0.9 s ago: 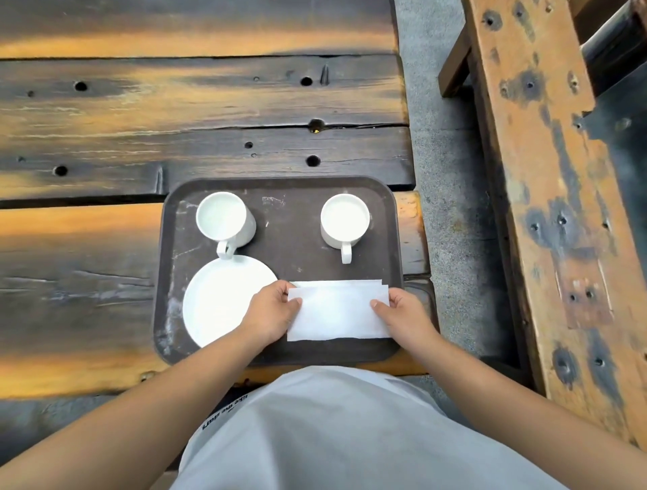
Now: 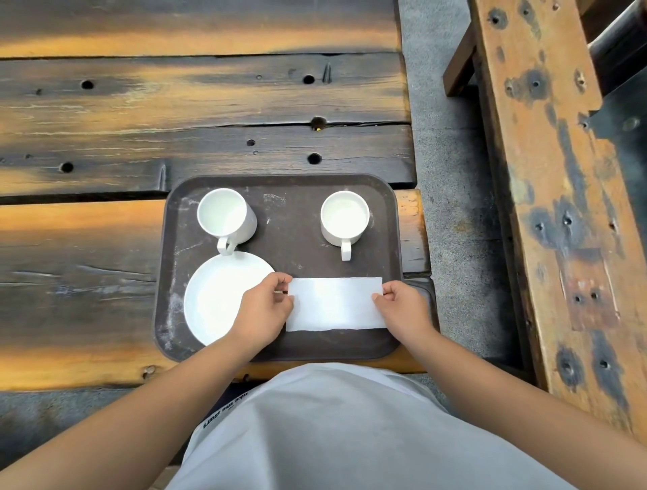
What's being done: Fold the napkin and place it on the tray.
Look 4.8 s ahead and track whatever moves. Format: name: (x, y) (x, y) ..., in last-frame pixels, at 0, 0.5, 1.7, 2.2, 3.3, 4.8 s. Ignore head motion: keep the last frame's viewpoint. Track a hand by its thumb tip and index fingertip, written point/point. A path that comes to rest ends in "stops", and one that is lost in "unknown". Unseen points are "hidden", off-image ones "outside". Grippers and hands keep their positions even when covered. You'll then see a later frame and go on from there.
left hand: (289, 295)/(293, 283) (293, 300)/(293, 280) (286, 342)/(302, 315) (241, 275)/(236, 235) (224, 240)/(214, 197) (269, 251)/(269, 222)
right hand: (375, 296)/(378, 301) (379, 296)/(379, 303) (372, 332)/(365, 318) (296, 291)/(294, 265) (236, 235)/(246, 202) (297, 266)/(298, 236)

